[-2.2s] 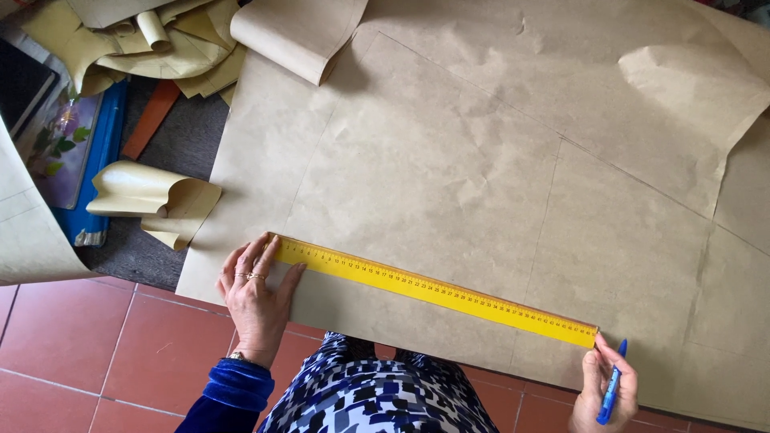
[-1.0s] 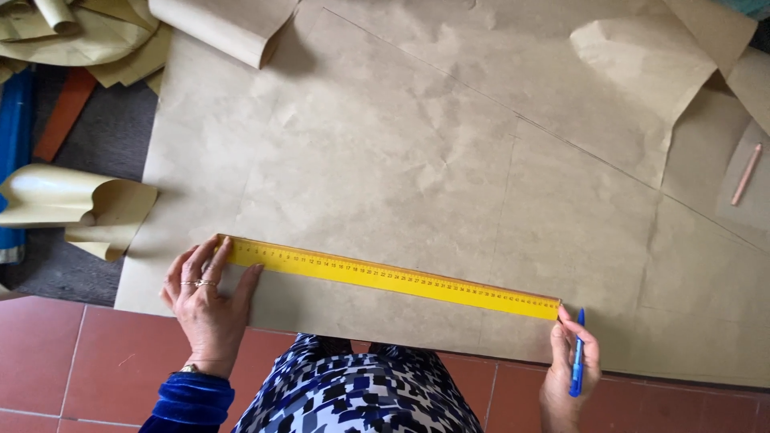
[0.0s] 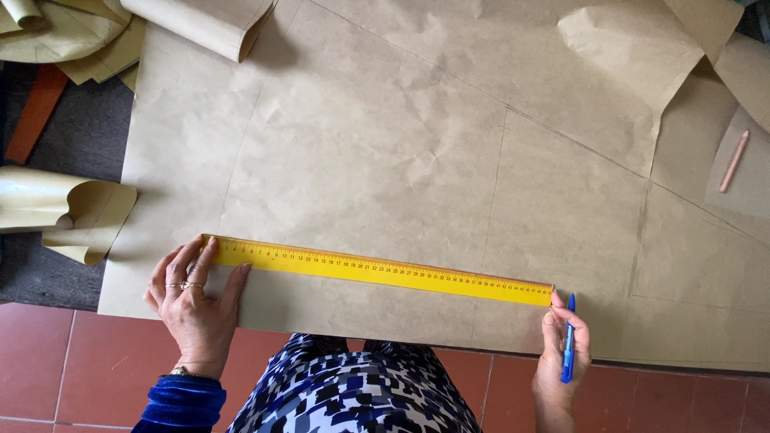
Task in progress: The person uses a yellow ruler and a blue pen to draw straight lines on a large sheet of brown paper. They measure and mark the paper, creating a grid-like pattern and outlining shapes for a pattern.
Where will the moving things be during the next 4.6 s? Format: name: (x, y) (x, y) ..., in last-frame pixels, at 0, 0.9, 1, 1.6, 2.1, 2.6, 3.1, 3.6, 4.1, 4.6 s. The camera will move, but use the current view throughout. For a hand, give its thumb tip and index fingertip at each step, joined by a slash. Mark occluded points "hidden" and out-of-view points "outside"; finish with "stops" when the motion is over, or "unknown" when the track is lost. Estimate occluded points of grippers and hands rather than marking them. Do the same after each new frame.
yellow ruler: (380, 272) (387, 273) (388, 272) (389, 273) (384, 276) (383, 271) (371, 270) (363, 272) (356, 271) (487, 295)
blue pen: (569, 339) (565, 338) (565, 337) (566, 338) (352, 244) (238, 222) (358, 244) (604, 290) (574, 310) (683, 332)
left hand: (243, 263)/(214, 241) (244, 263)/(215, 242) (244, 263)/(216, 242) (247, 264)/(223, 246) (256, 266)/(235, 249) (322, 274)/(243, 246) (325, 272)/(241, 251) (319, 272)/(244, 269) (185, 251)/(176, 256) (338, 279)/(329, 282)
right hand: (546, 317)/(555, 311) (545, 315)/(552, 311) (545, 315)/(552, 311) (547, 314)/(555, 312) (324, 241)/(310, 230) (214, 228)/(206, 225) (334, 250)/(325, 250) (579, 287)/(569, 303) (548, 301)/(546, 300) (652, 317)/(654, 322)

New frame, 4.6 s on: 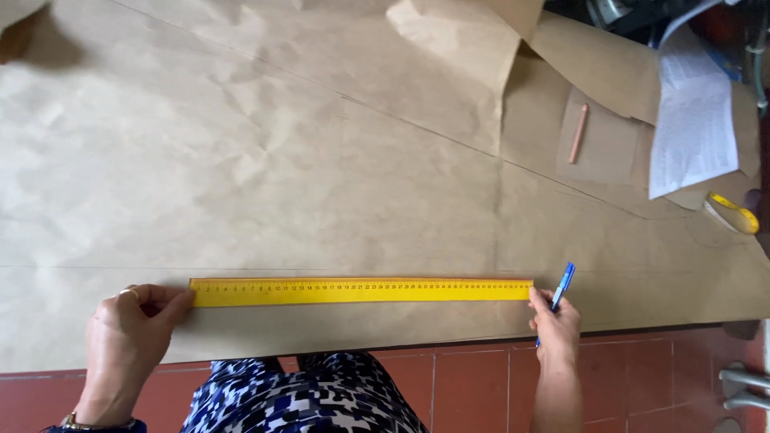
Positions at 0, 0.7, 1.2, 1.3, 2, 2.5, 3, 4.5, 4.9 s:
yellow ruler: (363, 291) (375, 284) (374, 283) (374, 283) (385, 285) (401, 285) (401, 285) (367, 287) (368, 286)
left hand: (185, 296)/(179, 301) (215, 283)/(204, 290) (213, 284)/(203, 291) (214, 284)/(203, 292) (218, 288)/(210, 291) (224, 287)/(220, 296) (225, 287)/(221, 297) (305, 334)/(282, 297) (335, 357)/(346, 288)

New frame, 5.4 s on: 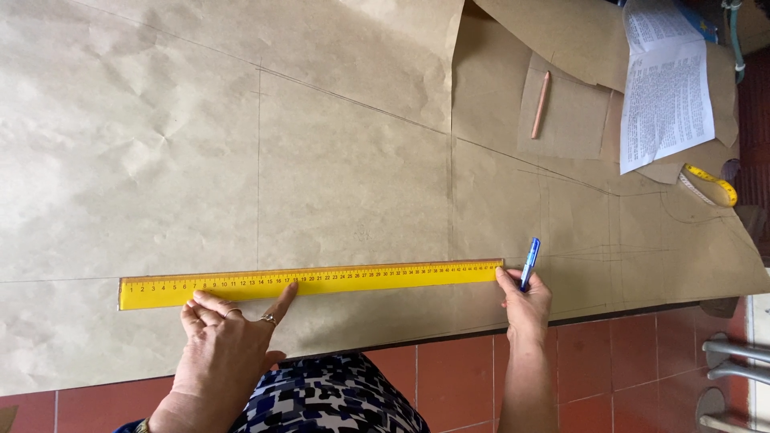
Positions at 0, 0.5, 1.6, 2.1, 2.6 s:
yellow ruler: (313, 281) (331, 279) (338, 280) (304, 281) (310, 281)
blue pen: (527, 273) (517, 255) (247, 259) (458, 250) (517, 251)
left hand: (279, 364)/(295, 284) (297, 359)/(306, 276) (295, 350)/(287, 280) (294, 364)/(303, 278) (288, 363)/(303, 279)
right hand: (498, 270)/(504, 272) (505, 243)/(489, 250) (222, 268)/(219, 272) (431, 255)/(428, 260) (494, 250)/(491, 256)

